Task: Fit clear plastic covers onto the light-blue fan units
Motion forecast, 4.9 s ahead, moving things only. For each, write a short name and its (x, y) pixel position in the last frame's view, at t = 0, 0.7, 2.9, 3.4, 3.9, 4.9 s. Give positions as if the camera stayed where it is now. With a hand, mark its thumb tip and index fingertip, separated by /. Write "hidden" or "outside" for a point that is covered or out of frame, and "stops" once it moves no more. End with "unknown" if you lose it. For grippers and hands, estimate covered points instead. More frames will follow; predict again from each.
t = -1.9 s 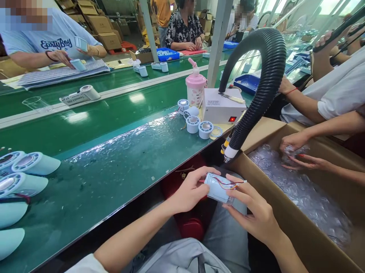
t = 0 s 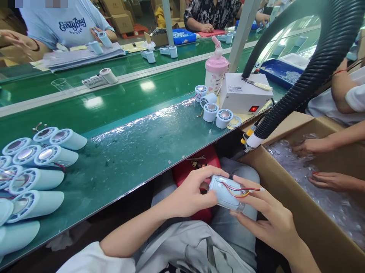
clear plastic cover: (233, 196) (234, 200) hidden hidden hidden (229, 177)
light-blue fan unit: (201, 93) (201, 93) (201, 93) (201, 93) (181, 89) (202, 188)
left hand: (218, 195)/(230, 180) (205, 208)/(222, 176) unknown
right hand: (238, 206)/(235, 199) (236, 213)/(237, 195) unknown

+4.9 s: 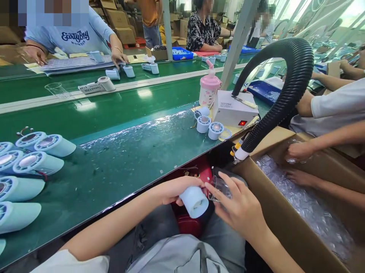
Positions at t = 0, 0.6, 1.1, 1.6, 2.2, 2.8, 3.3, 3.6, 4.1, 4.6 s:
clear plastic cover: (220, 190) (214, 200) (213, 198) (212, 203) (212, 209) (211, 209) (225, 182) (233, 171) (228, 175) (229, 170)
light-blue fan unit: (194, 200) (203, 198) (205, 196) (204, 202) (205, 208) (205, 208) (224, 179) (232, 168) (223, 169) (228, 166)
left hand: (206, 184)/(205, 194) (206, 219)/(213, 186) (206, 211)/(209, 180) (204, 225)/(213, 187) (203, 238)/(213, 189) (202, 237)/(213, 190) (222, 187)/(223, 162) (234, 168)/(234, 158) (221, 178)/(224, 156) (227, 172)/(230, 157)
right hand: (223, 196)/(208, 184) (221, 192)/(222, 206) (216, 212)/(213, 194) (216, 219)/(220, 190) (216, 224)/(216, 200) (219, 209)/(215, 195) (236, 184)/(231, 178) (242, 172)/(235, 169) (236, 174)/(231, 168) (238, 171)/(232, 169)

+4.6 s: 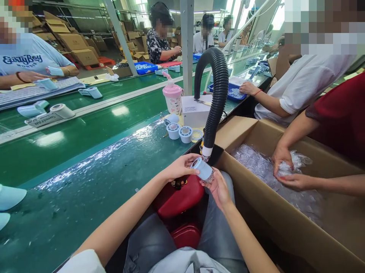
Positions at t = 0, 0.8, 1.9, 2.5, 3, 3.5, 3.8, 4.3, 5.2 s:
clear plastic cover: (205, 172) (204, 175) (206, 174) (212, 194) (212, 197) (200, 204) (201, 209) (199, 214) (198, 218)
light-blue fan unit: (202, 169) (200, 171) (198, 168) (191, 192) (192, 196) (196, 204) (195, 207) (194, 213) (194, 217)
left hand: (201, 176)/(204, 159) (197, 180)/(200, 161) (197, 177)/(199, 161) (189, 206)/(202, 197) (188, 215)/(202, 211) (190, 232)/(195, 179) (190, 235)/(198, 186) (189, 241)/(201, 194) (188, 246)/(199, 198)
right hand: (213, 171)/(209, 170) (212, 173)/(209, 170) (212, 172)/(207, 170) (226, 193)/(216, 181) (224, 195)/(213, 184) (210, 213)/(206, 191) (209, 227)/(207, 203) (210, 226)/(206, 199) (206, 194)/(197, 221)

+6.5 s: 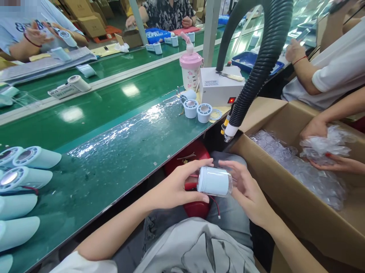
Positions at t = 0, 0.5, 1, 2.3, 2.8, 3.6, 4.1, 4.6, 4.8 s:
clear plastic cover: (217, 182) (238, 153) (225, 162) (139, 67) stops
light-blue fan unit: (214, 181) (234, 150) (226, 162) (139, 67) stops
light-blue fan unit: (190, 108) (190, 108) (190, 108) (190, 108) (176, 108) (194, 172) (203, 173) (205, 178) (205, 180)
clear plastic cover: hidden hidden hidden hidden (284, 150) (211, 172) (209, 174) (210, 178) (211, 180)
left hand: (212, 203)/(216, 162) (225, 158)/(227, 142) (211, 178)/(221, 152) (168, 92)/(164, 90) (183, 104)/(179, 107) (206, 181)/(204, 163) (205, 193)/(209, 162) (204, 197)/(210, 161) (203, 202)/(210, 162)
right hand: (226, 183)/(223, 166) (222, 165)/(228, 147) (229, 170)/(220, 154) (264, 152)/(270, 157) (297, 146)/(281, 151) (207, 179)/(209, 182) (214, 170)/(214, 174) (214, 190)/(211, 169) (215, 190)/(212, 169)

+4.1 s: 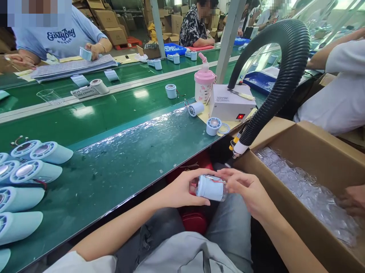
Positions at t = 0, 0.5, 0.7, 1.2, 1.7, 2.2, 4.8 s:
light-blue fan unit: (210, 187) (213, 193) (213, 195) (214, 197) (214, 199) (215, 201) (175, 88)
clear plastic cover: (217, 189) (217, 195) (216, 198) (215, 199) (217, 201) (218, 202) (175, 89)
left hand: (212, 208)/(217, 176) (212, 213)/(220, 175) (210, 218)/(219, 176) (210, 219)/(220, 178) (209, 221)/(221, 180) (210, 222)/(223, 186) (215, 127)/(211, 130)
right hand: (223, 186)/(223, 189) (222, 207)/(219, 184) (223, 207)/(220, 184) (229, 194)/(222, 186) (227, 181)/(220, 193) (224, 181)/(215, 211) unknown

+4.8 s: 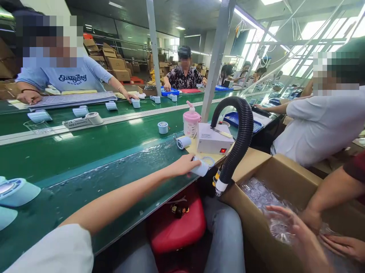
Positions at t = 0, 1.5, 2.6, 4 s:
light-blue fan unit: (200, 168) (194, 248) (192, 257) (193, 257)
clear plastic cover: hidden (206, 248) (204, 257) (199, 254)
left hand: (203, 164)/(200, 165) outside/(204, 221) outside/(203, 229) outside/(204, 225)

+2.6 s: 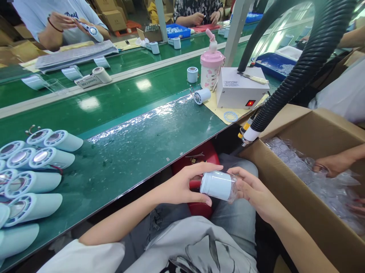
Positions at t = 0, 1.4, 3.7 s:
light-blue fan unit: (217, 185) (221, 185) (168, 69)
clear plastic cover: (223, 187) (219, 185) (168, 69)
left hand: (211, 209)/(223, 168) (214, 206)/(224, 165) (176, 64)/(176, 60)
right hand: (233, 178)/(226, 177) (231, 196)/(224, 171) (278, 151)/(280, 148)

